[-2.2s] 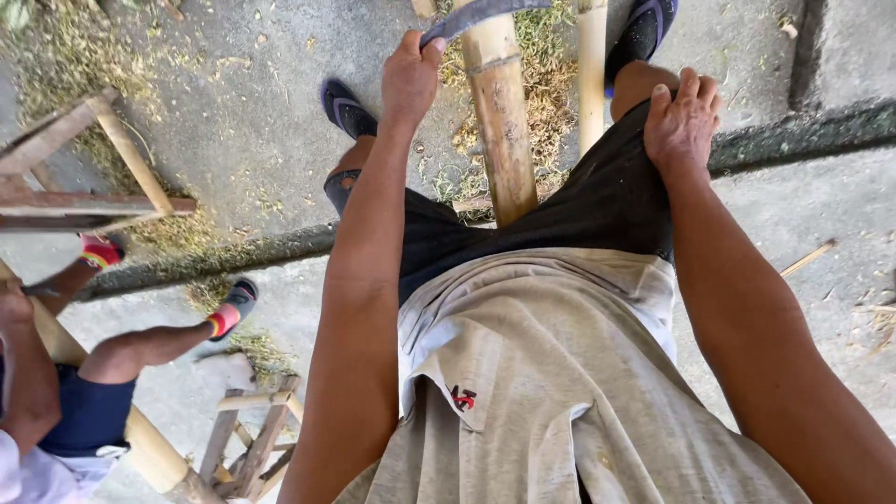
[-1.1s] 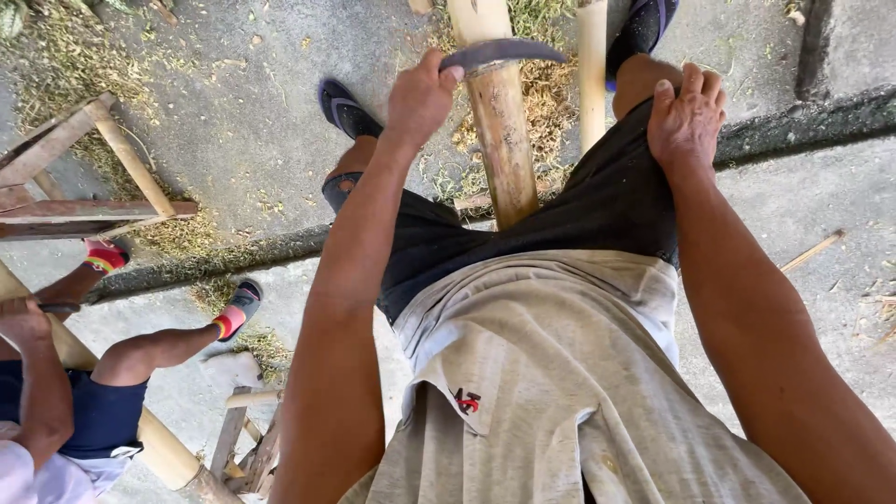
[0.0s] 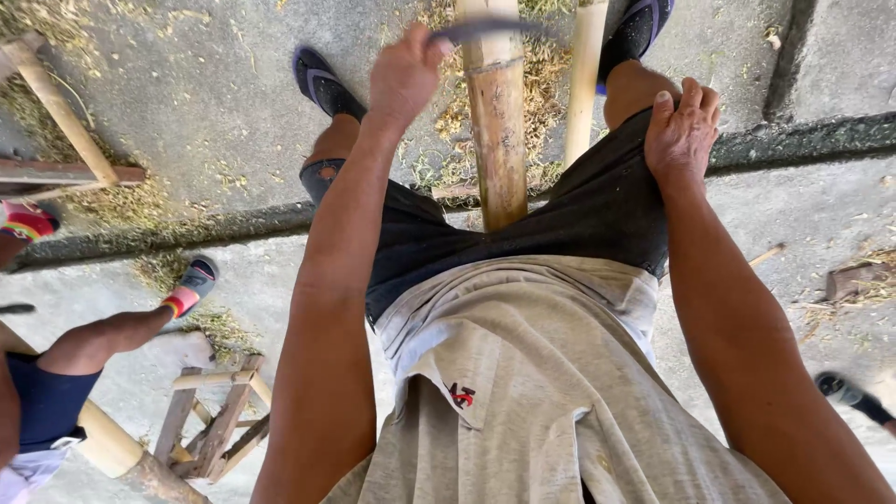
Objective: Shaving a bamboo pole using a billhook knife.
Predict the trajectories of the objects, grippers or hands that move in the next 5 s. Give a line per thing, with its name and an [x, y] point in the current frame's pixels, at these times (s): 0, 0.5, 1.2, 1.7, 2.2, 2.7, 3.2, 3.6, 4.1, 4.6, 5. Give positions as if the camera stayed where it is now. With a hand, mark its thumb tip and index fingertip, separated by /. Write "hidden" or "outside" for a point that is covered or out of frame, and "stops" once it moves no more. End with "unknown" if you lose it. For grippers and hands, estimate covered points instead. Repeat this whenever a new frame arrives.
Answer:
curved billhook knife: [473, 28] outside [467, 5] [500, 34] [449, 11] [477, 41] [444, 39] [414, 37] [361, 100] [422, 40] outside
thick bamboo pole: [496, 84] [496, 84] [496, 84] [496, 84] [496, 84] [496, 84] [496, 84] [496, 84] [496, 84] [492, 55] [491, 52]
left hand: [459, 55]/[447, 61] [438, 10]/[429, 4] [439, 27]/[428, 9] [442, 21]/[448, 35] [452, 40]/[438, 41] [434, 25]/[422, 29] outside/[415, 3] [395, 77]/[398, 89] [372, 148]/[381, 158] [412, 85]/[416, 105] outside
right hand: [662, 96]/[686, 80] [673, 87]/[695, 70] [680, 71]/[706, 58] [678, 72]/[701, 57] [679, 68]/[700, 58] [675, 67]/[701, 52] [678, 64]/[701, 50] [677, 63]/[705, 48] [641, 102]/[673, 75] [463, 137]/[517, 102] [466, 121]/[539, 82]

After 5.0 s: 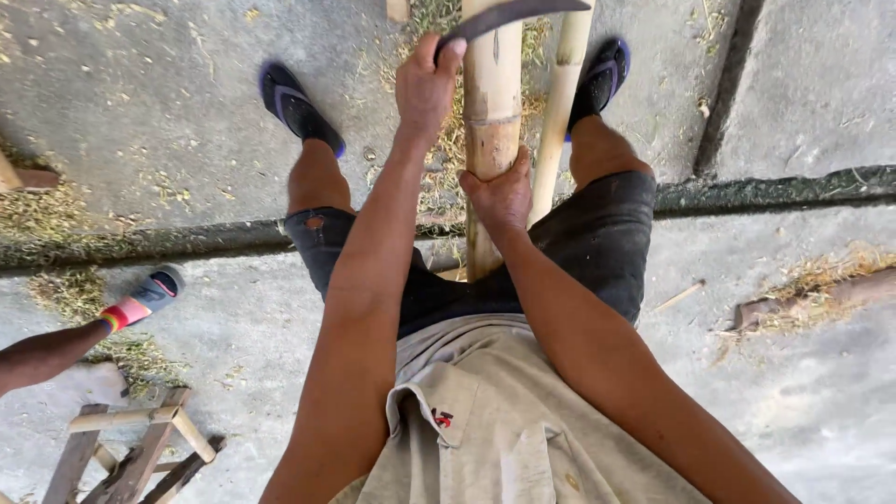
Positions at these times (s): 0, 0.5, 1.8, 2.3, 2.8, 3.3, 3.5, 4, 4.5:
curved billhook knife: [491, 18] [504, 54] [412, 187] [391, 162] [401, 162] [409, 156] [406, 155] [403, 147] [408, 144]
thick bamboo pole: [493, 123] [494, 117] [495, 113] [490, 114] [490, 121] [495, 123] [493, 121] [492, 106] [488, 100]
left hand: [461, 40]/[455, 58] [474, 69]/[464, 85] [413, 234]/[413, 239] [400, 209]/[398, 213] [409, 207]/[406, 214] [416, 202]/[414, 209] [414, 202]/[412, 208] [409, 196]/[405, 200] [411, 192]/[407, 200]
right hand: [461, 179]/[528, 150] [464, 174]/[527, 146] [462, 167]/[526, 141] [461, 167]/[516, 145] [458, 174]/[526, 150] [467, 173]/[524, 151] [466, 178]/[523, 152] [466, 175]/[523, 136] [457, 180]/[476, 143]

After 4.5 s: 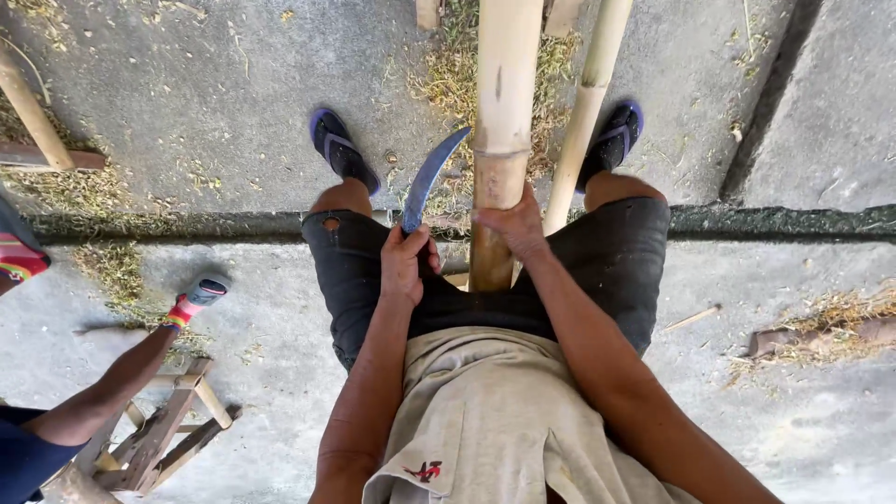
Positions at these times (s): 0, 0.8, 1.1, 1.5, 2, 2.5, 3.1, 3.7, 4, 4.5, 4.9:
curved billhook knife: [424, 179] [504, 97] [505, 85] [519, 135] [517, 127] [523, 124] [494, 69] [518, 131] [505, 94] [503, 92] [515, 124]
left hand: [425, 226]/[421, 232] [474, 114]/[462, 117] [479, 123]/[467, 117] [491, 148]/[475, 134] [488, 138]/[477, 120] [495, 134]/[480, 119] [463, 96]/[454, 97] [479, 127]/[468, 118] [473, 111]/[465, 116] [472, 106]/[465, 111] [486, 132]/[475, 122]
right hand: [470, 216]/[492, 178] [472, 210]/[519, 183] [473, 211]/[520, 185] [474, 213]/[526, 186] [469, 226]/[531, 198] [469, 229]/[518, 211] [468, 232]/[513, 216] [470, 232]/[518, 214] stops

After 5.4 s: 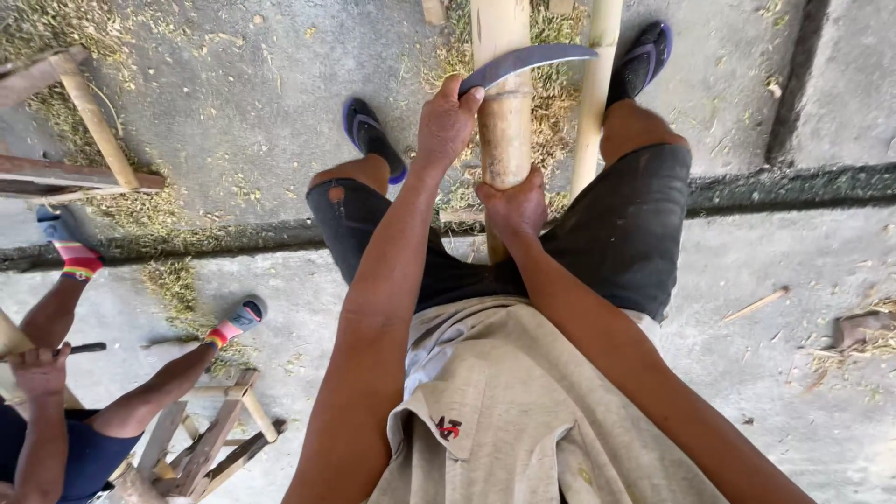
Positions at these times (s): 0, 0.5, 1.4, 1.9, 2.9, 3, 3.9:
curved billhook knife: [510, 63] [493, 92] [500, 89] [503, 94] [502, 82] [501, 85] [504, 112]
left hand: [479, 89]/[468, 92] [464, 122]/[455, 122] [475, 98]/[466, 108] [480, 103]/[463, 118] [482, 91]/[473, 104] [480, 92]/[469, 107] [484, 119]/[467, 125]
right hand: [480, 193]/[526, 175] [482, 195]/[526, 180] [535, 78]/[543, 73] [538, 94]/[546, 88] [541, 86]/[553, 91] [540, 81]/[554, 87] [545, 104]/[555, 110]

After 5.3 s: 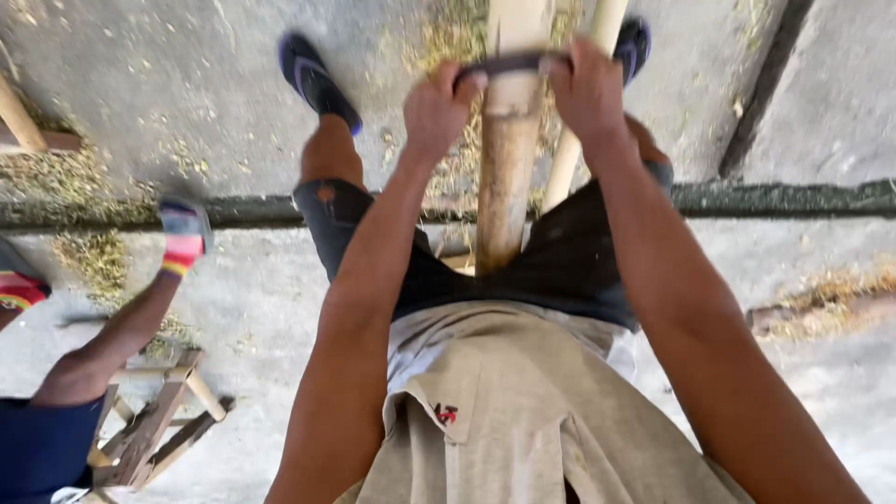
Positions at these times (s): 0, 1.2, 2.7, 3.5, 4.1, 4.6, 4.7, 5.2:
curved billhook knife: [504, 63] [508, 71] [487, 34] [513, 70] [508, 67] [513, 82] [495, 39] [503, 55]
left hand: [482, 77]/[467, 89] [488, 71]/[470, 89] [469, 81]/[460, 89] stops
right hand: [550, 57]/[567, 67] [555, 75]/[565, 85] [666, 150]/[689, 151] [660, 146]/[682, 143] [661, 141]/[679, 141] [659, 141]/[675, 141] [661, 143]/[679, 142] [665, 135]/[681, 136]

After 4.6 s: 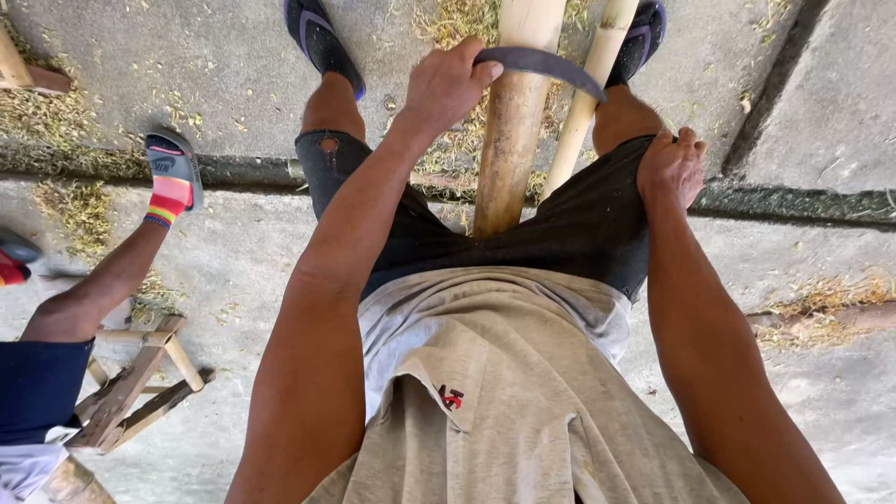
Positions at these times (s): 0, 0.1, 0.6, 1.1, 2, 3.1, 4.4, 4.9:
curved billhook knife: [529, 59] [515, 13] [521, 29] [448, 35] [379, 130] [378, 137] [559, 15] [556, 0]
thick bamboo pole: [518, 87] [518, 87] [518, 87] [518, 87] [518, 87] [518, 87] [537, 53] [530, 48]
left hand: [488, 46]/[476, 54] [492, 46]/[477, 52] [486, 46]/[472, 58] [425, 91]/[424, 95] [377, 191]/[371, 186] [379, 186]/[377, 192] [524, 30]/[508, 15] [517, 13]/[503, 5]
right hand: [669, 132]/[684, 135] [671, 133]/[688, 136] [675, 126]/[690, 130] [683, 125]/[701, 127] [701, 148]/[706, 142] outside [490, 127]/[546, 110] [489, 128]/[548, 109]

